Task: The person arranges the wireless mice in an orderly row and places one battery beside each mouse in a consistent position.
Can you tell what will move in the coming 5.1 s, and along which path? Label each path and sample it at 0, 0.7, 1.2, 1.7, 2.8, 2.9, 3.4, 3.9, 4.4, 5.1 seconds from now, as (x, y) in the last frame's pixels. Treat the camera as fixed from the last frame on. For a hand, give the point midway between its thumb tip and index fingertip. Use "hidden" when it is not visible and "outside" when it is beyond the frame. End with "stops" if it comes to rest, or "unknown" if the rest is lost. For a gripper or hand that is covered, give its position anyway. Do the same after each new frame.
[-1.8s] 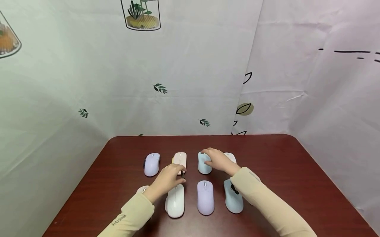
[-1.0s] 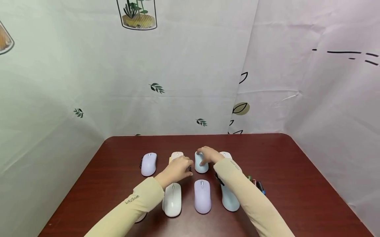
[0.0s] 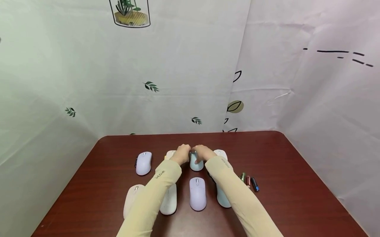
left hand: (186, 159) (186, 161) (186, 159) (185, 159) (185, 158) (185, 155) (201, 154) (224, 169) (236, 182) (241, 186)
right hand: (191, 159) (191, 160) (191, 159) (191, 159) (193, 157) (196, 155) (211, 150) (235, 151) (252, 156) (255, 161)

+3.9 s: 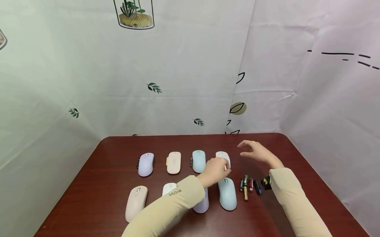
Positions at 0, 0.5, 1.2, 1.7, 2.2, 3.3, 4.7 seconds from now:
left hand: (227, 171) (240, 184) (244, 189) (244, 190) (242, 191) (224, 181) (211, 165)
right hand: (238, 152) (255, 158) (258, 163) (255, 163) (248, 161) (229, 160) (219, 162)

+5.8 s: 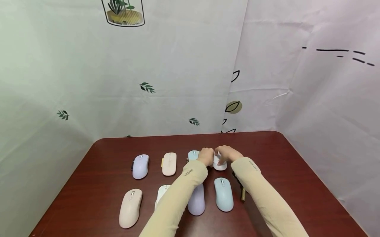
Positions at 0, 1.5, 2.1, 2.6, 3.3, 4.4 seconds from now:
left hand: (209, 163) (212, 164) (233, 182) (245, 200) (247, 205) (241, 203)
right hand: (216, 162) (222, 152) (238, 153) (245, 158) (247, 162) (240, 163)

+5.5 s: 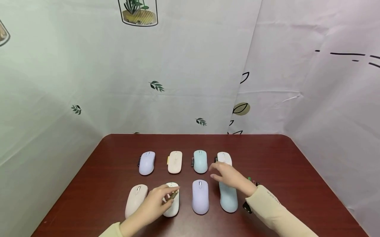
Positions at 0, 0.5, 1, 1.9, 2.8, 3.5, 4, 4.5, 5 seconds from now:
gold battery: (174, 194) (150, 190) (132, 193) (123, 197) hidden hidden hidden hidden hidden
left hand: (173, 196) (149, 193) (128, 194) (120, 200) (124, 198) (124, 196) (123, 194) (128, 185) (162, 176)
right hand: (208, 176) (186, 183) (162, 192) (131, 205) (129, 209) (128, 207) (140, 204) (164, 189) (192, 171)

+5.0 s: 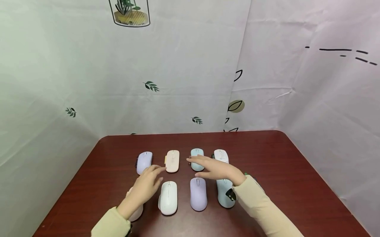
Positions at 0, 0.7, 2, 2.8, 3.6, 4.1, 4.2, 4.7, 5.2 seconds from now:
green battery: (245, 179) (245, 179) (245, 179) (247, 176) (241, 179) (235, 176) (233, 174) (219, 171) (200, 175)
left hand: (160, 176) (195, 171) (243, 173) (245, 183) (240, 185) (233, 182) (232, 180) (216, 177) (197, 182)
right hand: (189, 170) (217, 154) (258, 149) (252, 150) (243, 155) (238, 157) (236, 157) (226, 155) (209, 160)

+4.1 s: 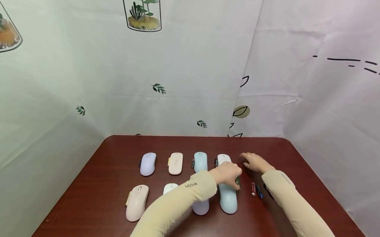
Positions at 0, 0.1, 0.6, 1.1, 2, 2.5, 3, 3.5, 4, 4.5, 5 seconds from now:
green battery: (238, 180) (237, 178) (222, 175) (204, 178) (163, 180) (155, 186) (155, 192) (158, 198) stops
left hand: (236, 187) (235, 185) (220, 181) (201, 184) (160, 184) (151, 190) (151, 198) (154, 206) (155, 206) (157, 204) (158, 196)
right hand: (241, 162) (240, 162) (230, 159) (213, 164) (177, 187) (166, 202) (164, 204) (164, 204) (165, 204) (168, 201) (202, 164)

